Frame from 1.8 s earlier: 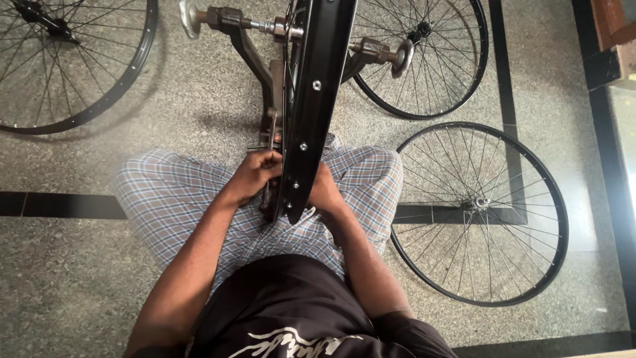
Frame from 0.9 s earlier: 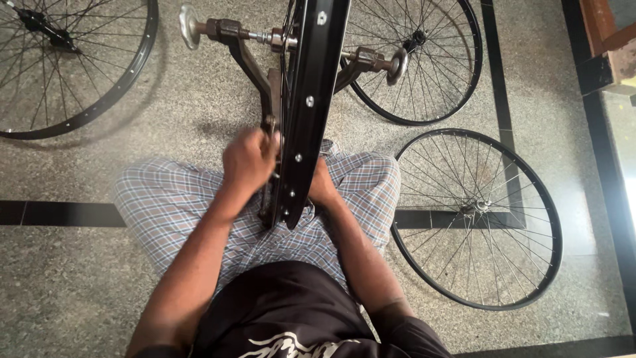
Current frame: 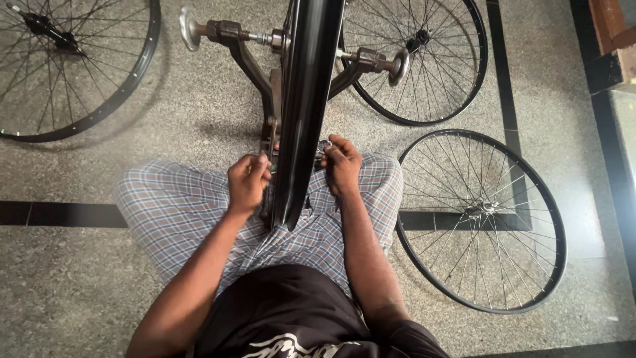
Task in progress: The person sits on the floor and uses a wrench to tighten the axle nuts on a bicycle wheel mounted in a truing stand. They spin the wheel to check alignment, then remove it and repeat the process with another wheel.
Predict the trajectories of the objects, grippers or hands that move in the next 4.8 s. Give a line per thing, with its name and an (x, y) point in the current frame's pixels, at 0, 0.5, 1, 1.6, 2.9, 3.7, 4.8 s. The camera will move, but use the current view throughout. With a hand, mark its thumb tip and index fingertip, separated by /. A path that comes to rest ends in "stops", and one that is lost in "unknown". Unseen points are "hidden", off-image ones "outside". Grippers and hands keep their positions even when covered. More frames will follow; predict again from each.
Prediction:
left hand: (264, 159)/(269, 166) (279, 140)/(271, 144) (280, 144)/(271, 144) (273, 139)/(271, 140) (267, 123)/(271, 117) (265, 125)/(271, 117) (279, 168)/(292, 177)
right hand: (329, 147)/(329, 137) (326, 146)/(325, 137) (324, 144)/(324, 136) (326, 144)/(326, 134) (327, 152)/(328, 142) (327, 152)/(328, 142) (348, 67)/(352, 63)

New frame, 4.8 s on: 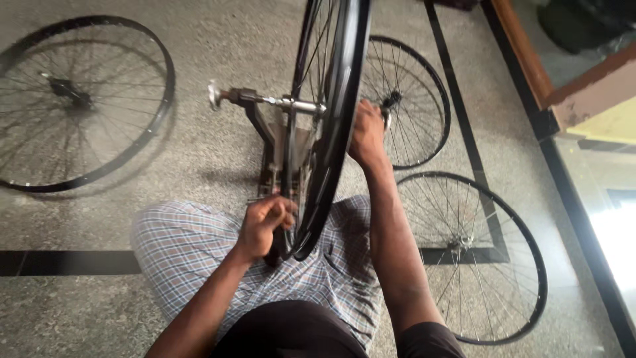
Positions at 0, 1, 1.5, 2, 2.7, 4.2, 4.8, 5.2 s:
black bicycle wheel with silver hub: (313, 107) (323, 120) (322, 120) (314, 116) (306, 122) (328, 95) stops
small ring-shaped metal spoke wrench: hidden hidden hidden hidden hidden (390, 113) (389, 118) (385, 99)
round metal truing stand knob: (214, 95) (214, 95) (214, 95) (214, 95) (214, 95) (239, 70) (233, 74) (235, 65)
round metal truing stand knob: (385, 119) (395, 134) (395, 135) (386, 133) (380, 140) (402, 117) (402, 118) (395, 118)
left hand: (279, 205)/(290, 213) (272, 195)/(271, 211) (288, 162)/(284, 174) (265, 213)/(263, 209) (264, 207)/(265, 203) (259, 73)/(253, 69) (260, 71)/(244, 85) (251, 53)/(247, 59)
right hand: (336, 118)/(340, 114) (343, 125)/(344, 119) (339, 127)/(343, 118) (337, 126)/(341, 125) (340, 142)/(332, 124) (397, 97)/(390, 89) (399, 118)/(392, 91) (384, 106)/(375, 103)

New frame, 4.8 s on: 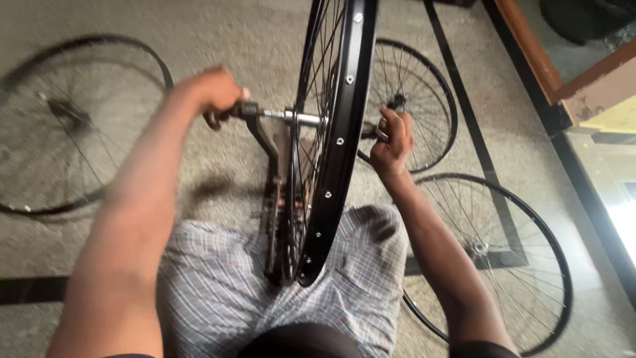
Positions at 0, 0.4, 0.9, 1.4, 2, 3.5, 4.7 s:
black bicycle wheel with silver hub: (318, 120) (318, 120) (318, 120) (318, 120) (318, 120) (321, 127) (315, 134)
small ring-shaped metal spoke wrench: (382, 135) (378, 113) (382, 111) (380, 109) (378, 106) hidden hidden
round metal truing stand knob: (214, 106) (210, 106) (214, 102) (208, 106) (206, 100) (221, 115) (216, 122)
round metal truing stand knob: (396, 134) (388, 131) (392, 130) (388, 132) (386, 124) (395, 144) (395, 144)
left hand: (245, 93)/(230, 108) (233, 80)/(230, 86) (222, 80)/(228, 77) (231, 87)/(234, 100) (230, 82)/(236, 91) (242, 70)/(231, 72) (181, 126)/(226, 143)
right hand: (392, 134)/(383, 108) (377, 120)/(367, 118) (378, 124)/(365, 116) (373, 111)/(368, 115) (375, 116)/(365, 112) (330, 151)/(321, 148) (294, 157)/(298, 152)

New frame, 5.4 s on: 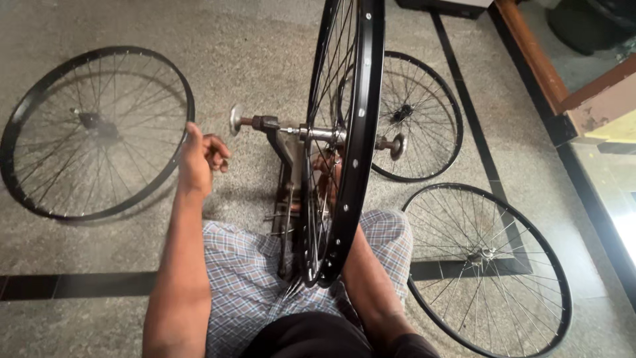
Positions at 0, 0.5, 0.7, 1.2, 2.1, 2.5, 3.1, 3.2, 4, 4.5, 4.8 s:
black bicycle wheel with silver hub: (328, 134) (374, 152) (469, 175) (606, 220) (423, 157) (424, 155) (407, 149) stops
small ring-shaped metal spoke wrench: hidden hidden hidden hidden (419, 178) (416, 177) (431, 170) (432, 174) (419, 154) (446, 147) (451, 153)
round metal truing stand knob: (397, 147) (397, 147) (397, 147) (397, 147) (397, 147) (397, 147) (397, 147) (406, 149) (400, 135) (408, 135) (405, 132)
left hand: (205, 126)/(227, 147) (250, 147)/(250, 158) (290, 174)/(288, 180) (354, 218)/(351, 218) (331, 231)/(326, 236) (334, 228)/(330, 230) (261, 189)/(261, 189) (226, 147)/(232, 146) (188, 105)/(207, 125) (217, 110)/(233, 104) (204, 110)/(223, 118)
right hand: (303, 155)/(305, 150) (380, 169)/(378, 160) (474, 211)/(474, 173) (561, 246)/(579, 218) (419, 175)/(430, 168) (416, 175)/(434, 161) (429, 162)/(426, 160) (427, 155)/(419, 153) (423, 130)/(405, 133) (442, 118)/(424, 124) (445, 125)/(424, 127)

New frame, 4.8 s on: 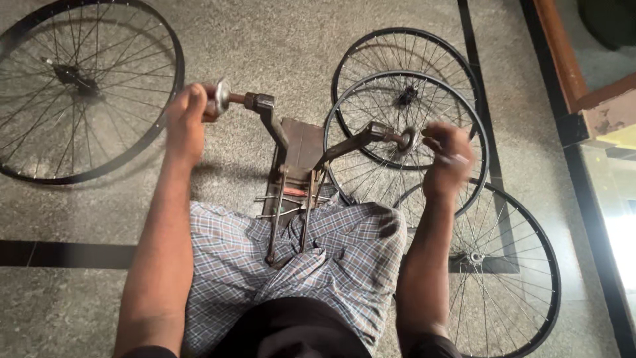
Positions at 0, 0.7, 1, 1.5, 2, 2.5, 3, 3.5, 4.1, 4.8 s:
black bicycle wheel with black hub: (77, 81) (77, 81) (77, 81) (77, 81) (72, 90) (107, 99) (42, 116) (63, 158) (90, 168) (507, 245)
small ring-shaped metal spoke wrench: (455, 160) (430, 156) (424, 159) (445, 174) (390, 234) (316, 228) (262, 176) (235, 189) (187, 211) (486, 272)
round metal truing stand knob: (407, 140) (408, 139) (409, 142) (413, 147) (417, 157) stops
left hand: (193, 91)/(215, 99) (195, 94)/(217, 110) (205, 100)/(215, 79) (200, 105)/(209, 85) (181, 144)/(157, 134) (192, 171)/(179, 169) (127, 170)/(118, 189) (141, 267)/(150, 268) (253, 317)/(233, 294) outside/(356, 339)
right hand: (453, 129)/(430, 129) (437, 132)/(419, 133) (430, 130)/(418, 128) (456, 144)/(440, 132) (377, 230)/(348, 218) (303, 212)/(289, 220) (249, 158)/(238, 170) (133, 168)/(122, 169) (167, 207)/(136, 175) (520, 242)/(483, 195)

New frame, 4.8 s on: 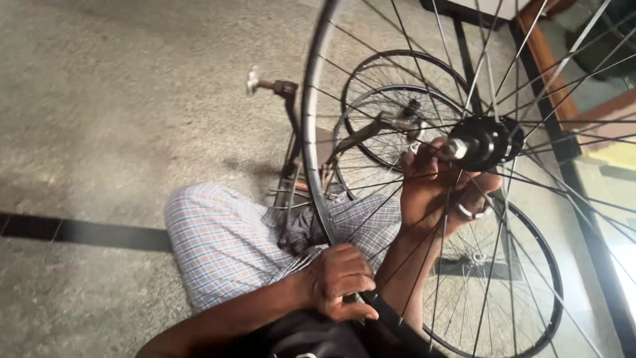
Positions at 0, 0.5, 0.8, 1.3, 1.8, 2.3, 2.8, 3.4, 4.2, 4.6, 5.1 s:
black bicycle wheel with black hub: (485, 142) (364, 130) (353, 124) (344, 130) (345, 121) (341, 126) (340, 128) (345, 125) stops
small ring-shaped metal spoke wrench: (475, 210) (372, 175) (357, 166) (351, 164) (346, 162) hidden hidden (348, 164) (348, 158) stops
round metal truing stand knob: (252, 82) (252, 82) (252, 82) (252, 82) (261, 94) (261, 99) (253, 105) (254, 106) (249, 108) (247, 107) (251, 105)
left hand: (374, 320)/(367, 288) (320, 190)/(316, 196) (303, 137)/(301, 123) (302, 138)/(307, 118) (257, 95)/(247, 98) (221, 72)/(231, 81) (245, 86)/(256, 91) (253, 90)/(259, 100) (249, 91)/(257, 102) (245, 92)/(251, 106) (271, 137)/(277, 148)
right hand: (500, 184)/(471, 148) (365, 154)/(368, 148) (349, 154)/(340, 151) (343, 157)/(341, 155) (341, 148)/(329, 147) (349, 149)/(335, 147) (338, 153)/(335, 149) (347, 155)/(344, 146) (342, 156)/(332, 148) (340, 157)/(326, 150) (341, 149)/(341, 144)

